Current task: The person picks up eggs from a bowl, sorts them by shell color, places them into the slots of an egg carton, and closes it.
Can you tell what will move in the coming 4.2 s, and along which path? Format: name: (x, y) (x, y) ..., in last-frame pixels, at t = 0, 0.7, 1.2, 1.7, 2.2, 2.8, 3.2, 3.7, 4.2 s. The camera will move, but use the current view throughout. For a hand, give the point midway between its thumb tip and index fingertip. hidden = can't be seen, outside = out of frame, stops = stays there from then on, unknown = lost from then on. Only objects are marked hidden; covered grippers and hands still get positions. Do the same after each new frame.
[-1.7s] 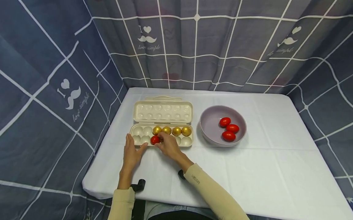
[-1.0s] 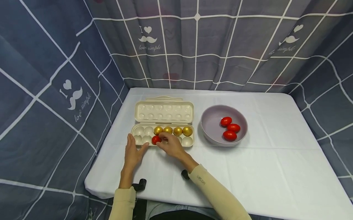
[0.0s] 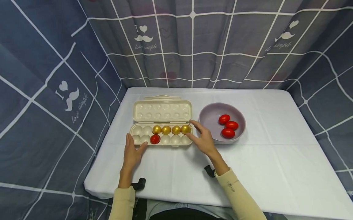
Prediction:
red egg: (224, 119) (224, 119) (224, 119) (222, 118) (222, 117) (219, 117) (216, 118) (209, 121) (207, 124)
right hand: (187, 128) (218, 122) (220, 119) (220, 117) (219, 116) (217, 116) (215, 118) (210, 122) (207, 125)

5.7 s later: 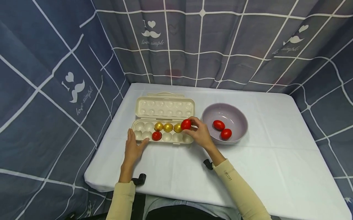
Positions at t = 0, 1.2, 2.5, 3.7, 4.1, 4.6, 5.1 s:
red egg: (186, 125) (167, 134) stops
right hand: (183, 127) (164, 135) (174, 131) (222, 123) (219, 123) (218, 124) (216, 126)

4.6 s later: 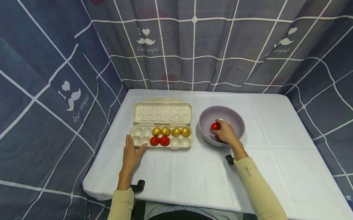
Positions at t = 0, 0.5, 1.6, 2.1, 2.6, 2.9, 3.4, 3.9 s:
red egg: (216, 126) (214, 128) (211, 121) (185, 129) (176, 140) stops
right hand: (214, 126) (212, 128) (208, 122) (183, 130) (173, 142) (173, 142) (174, 143) (181, 140)

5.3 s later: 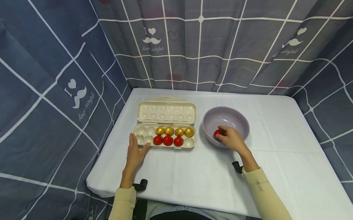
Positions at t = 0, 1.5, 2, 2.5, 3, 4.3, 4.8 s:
red egg: (218, 133) (217, 127) (211, 125) (188, 140) (187, 142) (189, 143) hidden
cream plastic egg carton: (166, 125) (166, 125) (166, 125) (166, 125) (166, 125) (165, 125) (161, 134)
right hand: (217, 132) (214, 127) (209, 124) (184, 141) (182, 143) (193, 110) (180, 136)

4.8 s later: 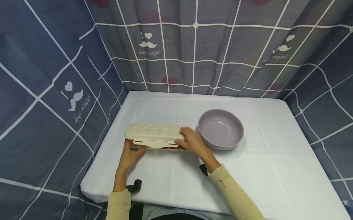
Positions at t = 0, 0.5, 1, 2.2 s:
left hand: (133, 141) (136, 143) (143, 144) (143, 144)
right hand: (175, 138) (173, 148) (174, 145) (175, 143)

